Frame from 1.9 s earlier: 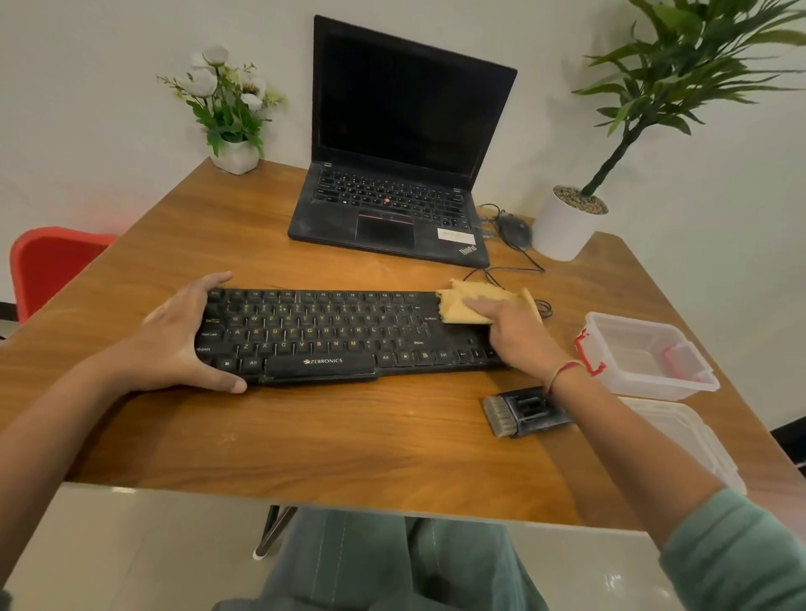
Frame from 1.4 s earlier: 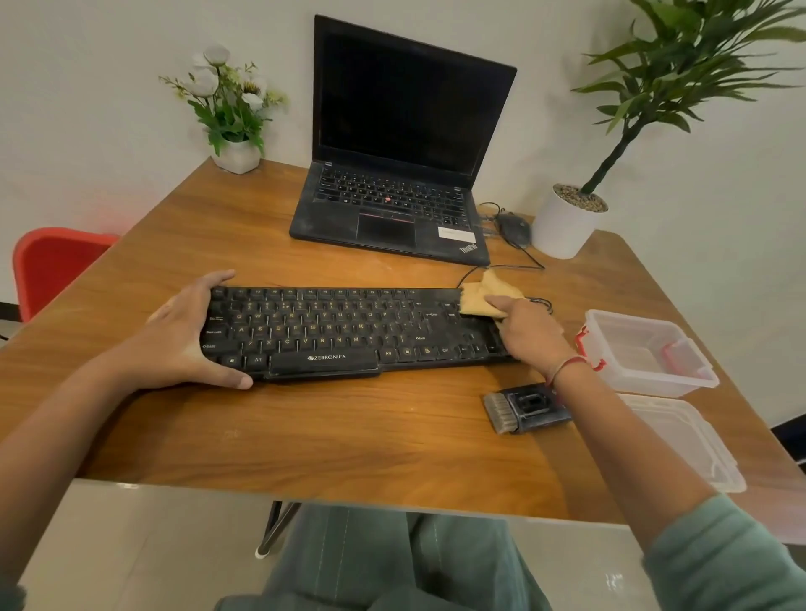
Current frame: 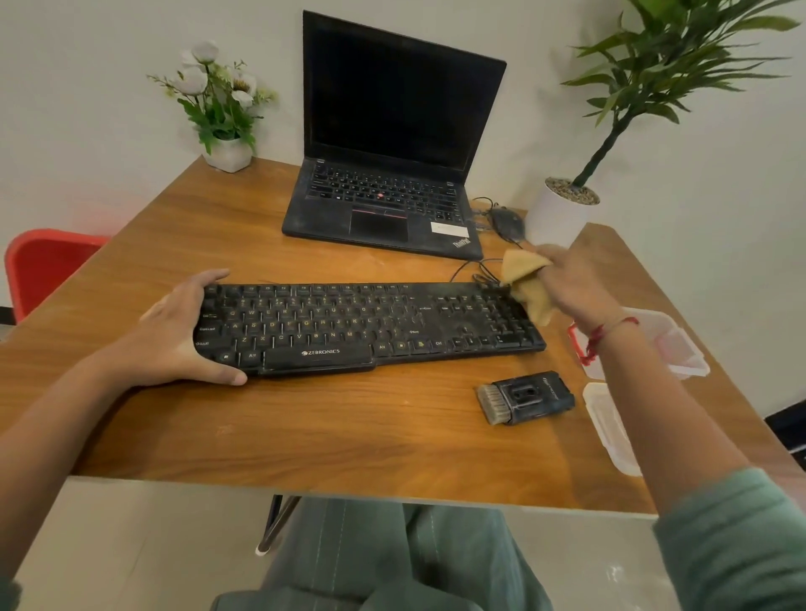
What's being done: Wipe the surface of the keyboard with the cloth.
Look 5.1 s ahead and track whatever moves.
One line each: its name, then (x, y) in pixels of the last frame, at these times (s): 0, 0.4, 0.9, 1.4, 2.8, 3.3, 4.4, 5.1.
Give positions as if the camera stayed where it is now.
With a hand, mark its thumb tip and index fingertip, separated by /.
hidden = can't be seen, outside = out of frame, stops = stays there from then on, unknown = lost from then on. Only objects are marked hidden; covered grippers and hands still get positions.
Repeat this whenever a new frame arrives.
yellow cleaning cloth: (528, 282) (445, 301) (447, 302) (414, 317) (466, 315) (466, 315) (501, 331) (449, 339)
left hand: (245, 382)/(237, 270) (244, 381)/(235, 273) (243, 383)/(239, 275) (245, 381)/(236, 274) (248, 379)/(236, 272) (250, 379)/(235, 271) (261, 366)/(243, 260) (257, 367)/(243, 260)
right hand: (538, 266)/(518, 255) (453, 326)/(427, 296) (465, 324)/(445, 293) (448, 326)/(412, 312) (477, 338)/(453, 306) (462, 341)/(442, 317) (510, 329)/(505, 325) (449, 339)/(446, 336)

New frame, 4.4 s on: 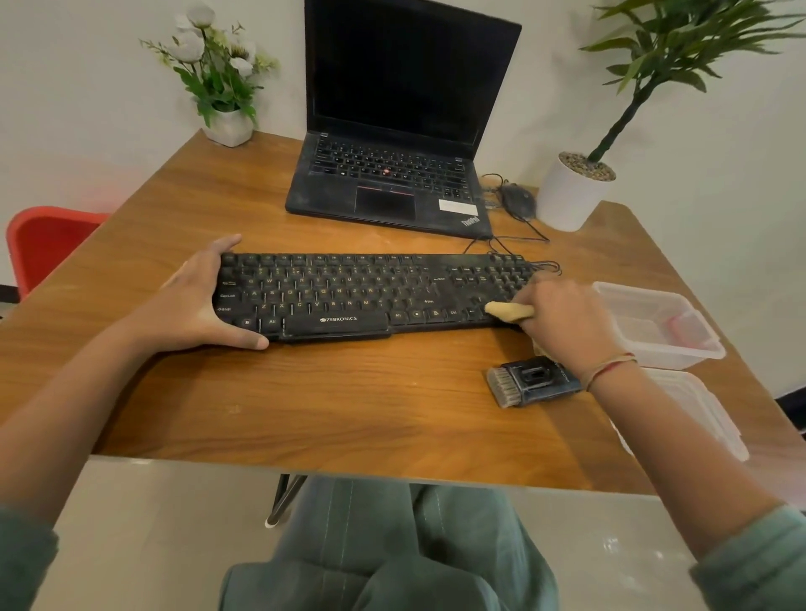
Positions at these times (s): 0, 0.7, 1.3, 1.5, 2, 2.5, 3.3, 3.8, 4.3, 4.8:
yellow cleaning cloth: (511, 311) (457, 319) (449, 323) (438, 323) (479, 327) (541, 325) (532, 320) (577, 274) (542, 298) (552, 299)
black wired keyboard: (383, 294) (380, 293) (381, 293) (380, 293) (379, 292) (377, 292) (377, 293) (369, 302) stops
left hand: (267, 346)/(246, 237) (262, 347)/(246, 237) (257, 351)/(247, 241) (257, 351)/(249, 241) (256, 352)/(254, 245) (255, 353)/(254, 245) (253, 354)/(256, 247) (228, 357)/(240, 245) (227, 355)/(230, 248) (230, 355)/(232, 251)
right hand: (521, 310)/(515, 305) (458, 320)/(455, 316) (441, 323)/(454, 328) (430, 328)/(436, 326) (466, 328)/(473, 324) (530, 324)/(537, 324) (518, 324)/(524, 322) (574, 251)/(573, 246) (544, 290)/(530, 288) (533, 285)/(537, 285)

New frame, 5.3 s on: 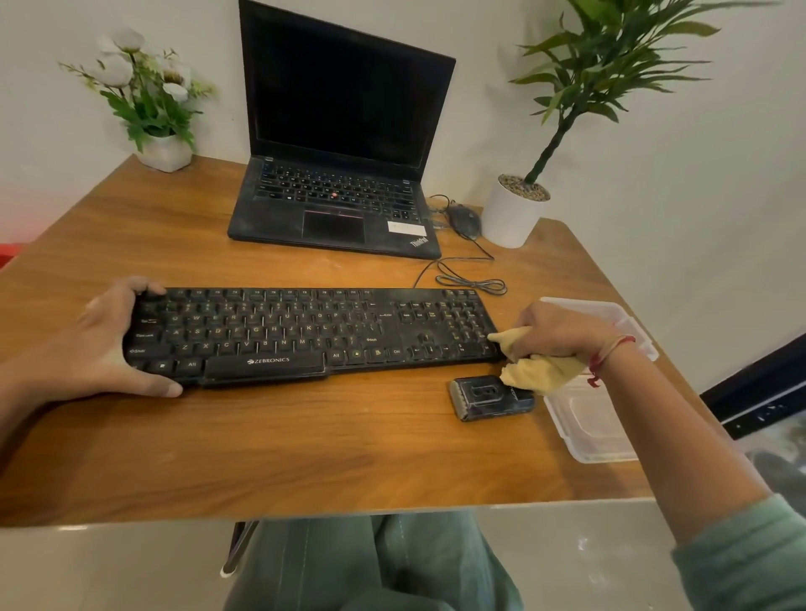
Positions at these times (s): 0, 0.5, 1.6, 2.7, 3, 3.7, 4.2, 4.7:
yellow cleaning cloth: (535, 363) (390, 289) (379, 291) (308, 274) (158, 281) (414, 283) (158, 284) (152, 291)
left hand: (161, 407)/(161, 284) (174, 397)/(171, 282) (180, 394)/(172, 287) (184, 393)/(163, 268) (187, 389)/(124, 240) (185, 391)/(133, 243) (188, 387)/(118, 238) (156, 391)/(109, 238)
right hand: (505, 358)/(510, 341) (404, 281)/(394, 281) (388, 288)/(381, 293) (320, 277)/(308, 284) (175, 282)/(165, 291) (412, 277)/(405, 280) (178, 279)/(162, 290) (158, 300)/(121, 314)

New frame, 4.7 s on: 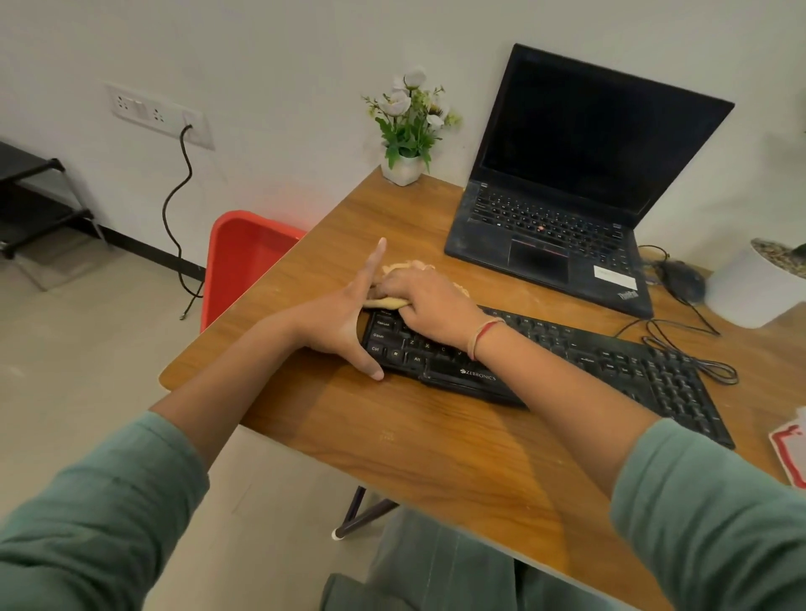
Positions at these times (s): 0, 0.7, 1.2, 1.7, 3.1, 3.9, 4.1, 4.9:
yellow cleaning cloth: (397, 290) (401, 330) (460, 341) (479, 359) (438, 292) (476, 327) (512, 336) (596, 351)
left hand: (383, 375)/(381, 242) (383, 378)/(393, 247) (386, 380)/(399, 263) (387, 382)/(400, 268) (394, 384)/(387, 247) (395, 386)/(393, 257) stops
right hand: (399, 299)/(370, 303) (410, 354)/(377, 357) (474, 356)/(443, 345) (498, 365)/(468, 361) (431, 312)/(417, 284) (471, 355)/(455, 323) (518, 342)/(501, 321) (597, 367)/(591, 337)

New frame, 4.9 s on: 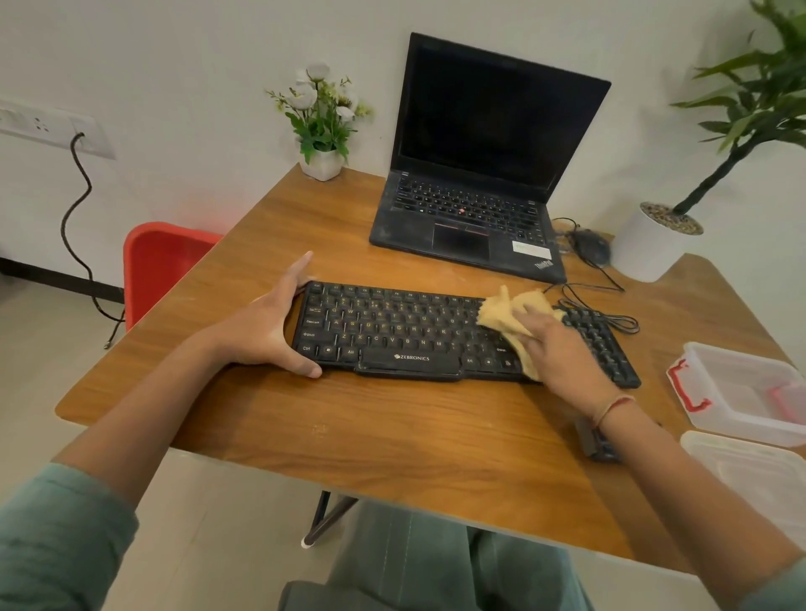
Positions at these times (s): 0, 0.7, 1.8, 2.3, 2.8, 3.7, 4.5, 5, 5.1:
yellow cleaning cloth: (515, 319) (501, 314) (512, 326) (575, 329) (599, 317) (569, 345) (502, 354) (594, 347) (604, 353)
left hand: (325, 379)/(316, 252) (323, 379)/(317, 255) (319, 378)/(322, 261) (321, 379)/(325, 262) (328, 382)/(330, 263) (325, 381)/(334, 278) (323, 379)/(333, 278) (325, 380)/(330, 267) (326, 379)/(329, 263)
right hand: (517, 333)/(511, 306) (511, 317)/(500, 298) (546, 352)/(508, 321) (587, 346)/(567, 317) (628, 309)/(601, 287) (566, 369)/(531, 344) (475, 367)/(453, 369) (616, 321)/(588, 297) (627, 330)/(612, 324)

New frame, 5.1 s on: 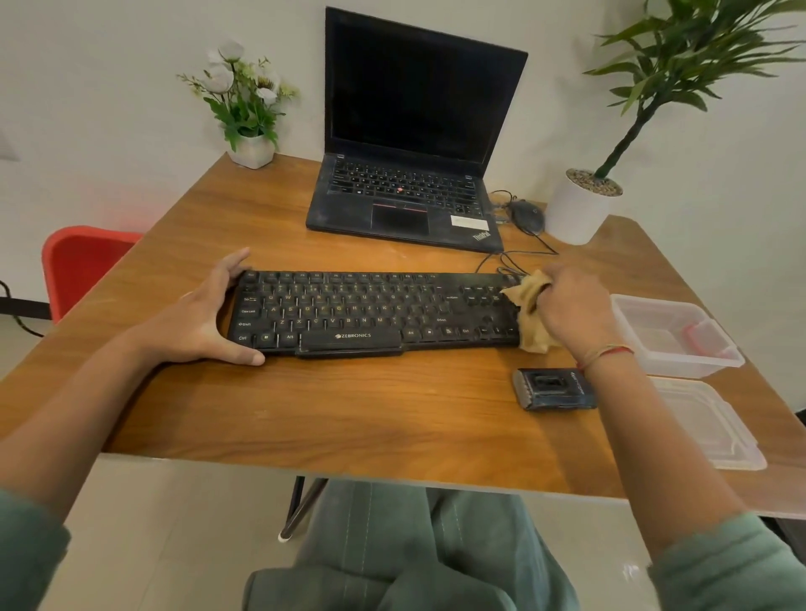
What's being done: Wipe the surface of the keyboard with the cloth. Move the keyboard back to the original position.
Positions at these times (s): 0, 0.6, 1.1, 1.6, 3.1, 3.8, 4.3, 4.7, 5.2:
yellow cleaning cloth: (531, 310) (367, 364) (414, 330) (435, 363) (483, 376) (509, 412) stops
black wired keyboard: (399, 311) (400, 310) (408, 310) (413, 313) (413, 313) (413, 313) (411, 310) (414, 306) (431, 232)
left hand: (262, 365)/(257, 249) (264, 366)/(259, 252) (305, 335)/(302, 268) (443, 363)/(423, 289) (456, 329)/(465, 325) (453, 351)/(435, 331) (283, 278)/(240, 315) (273, 259)/(238, 296) (296, 179)/(274, 213)
right hand: (551, 287)/(539, 284) (363, 337)/(328, 327) (441, 295)/(421, 284) (444, 309)/(416, 316) (531, 347)/(511, 352) (581, 305)/(592, 339) (529, 286)/(556, 317) (536, 288)/(554, 328) (555, 224)/(557, 251)

